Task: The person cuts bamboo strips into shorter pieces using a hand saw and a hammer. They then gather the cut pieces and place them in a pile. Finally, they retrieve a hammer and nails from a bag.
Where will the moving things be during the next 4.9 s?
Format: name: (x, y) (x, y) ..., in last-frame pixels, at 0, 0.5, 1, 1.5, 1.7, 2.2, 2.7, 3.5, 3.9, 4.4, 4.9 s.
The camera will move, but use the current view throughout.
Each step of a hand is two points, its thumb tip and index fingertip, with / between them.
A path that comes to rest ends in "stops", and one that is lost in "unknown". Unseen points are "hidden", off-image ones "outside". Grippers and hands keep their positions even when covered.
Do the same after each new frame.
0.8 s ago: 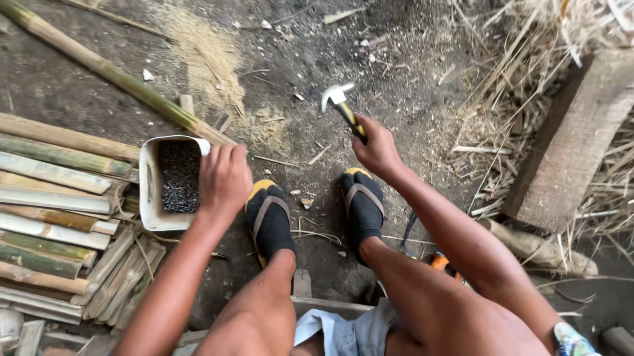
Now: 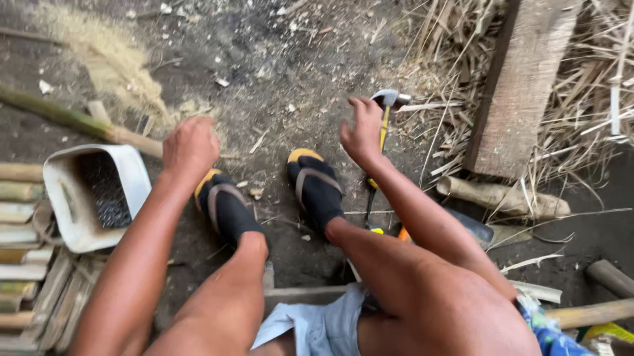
long split bamboo strip: (64, 117) (32, 82) (135, 64) (215, 63) (239, 52) (207, 14) stops
short bamboo slat: hidden hidden hidden hidden hidden hidden hidden (43, 301) (85, 300) outside (163, 65)
short bamboo slat: hidden hidden hidden hidden hidden hidden hidden hidden hidden (81, 318) (35, 188)
short bamboo slat: hidden hidden hidden hidden hidden hidden hidden hidden hidden (97, 313) (70, 202)
left hand: (214, 130)/(210, 119) (222, 121)/(210, 107) (213, 107)/(214, 94) (206, 61)/(211, 48) (225, 60)/(228, 30) (185, 140)/(177, 121) (140, 110)/(128, 109) (39, 315)/(25, 314) (111, 317)/(98, 311) outside/(62, 352) (77, 252)/(42, 252)
right hand: (347, 120)/(353, 98) (266, 111)/(263, 103) (322, 67)/(319, 63) (288, 110)/(293, 112) (283, 123)/(284, 124) (198, 140)/(196, 133) (2, 292)/outside (40, 288)/(30, 290) (100, 270)/(89, 274) (18, 283)/(3, 275) (205, 100)/(213, 69)

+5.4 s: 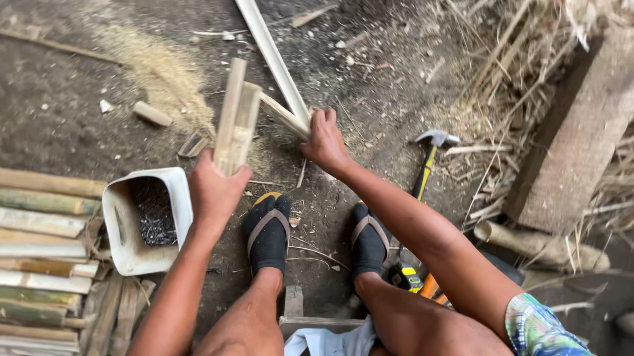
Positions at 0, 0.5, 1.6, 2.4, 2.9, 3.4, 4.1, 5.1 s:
long split bamboo strip: (269, 51) (269, 51) (269, 51) (409, 117) (413, 112) (395, 87) (368, 83) (368, 83)
short bamboo slat: (287, 118) (389, 147) (351, 163) (340, 163) (340, 163) (340, 163) (340, 161) (361, 151)
short bamboo slat: (230, 114) (348, 94) (343, 112) (342, 87) (345, 82) (378, 59) (355, 54) (395, 52)
short bamboo slat: (244, 129) (353, 108) (336, 133) (350, 111) (350, 111) (350, 111) (376, 112) (393, 112)
left hand: (247, 167)/(227, 156) (340, 144)/(325, 129) (325, 152)/(317, 139) (315, 88)/(316, 77) (327, 94)/(331, 73) (365, 62)/(358, 53) (334, 114)/(337, 103) (351, 68)/(352, 47)
right hand: (307, 143)/(318, 122) (384, 183)/(404, 175) (365, 179)/(382, 165) (394, 154)/(410, 147) (386, 148)/(405, 146) (376, 128)/(396, 120) (364, 191)/(369, 166) (384, 133)/(383, 130)

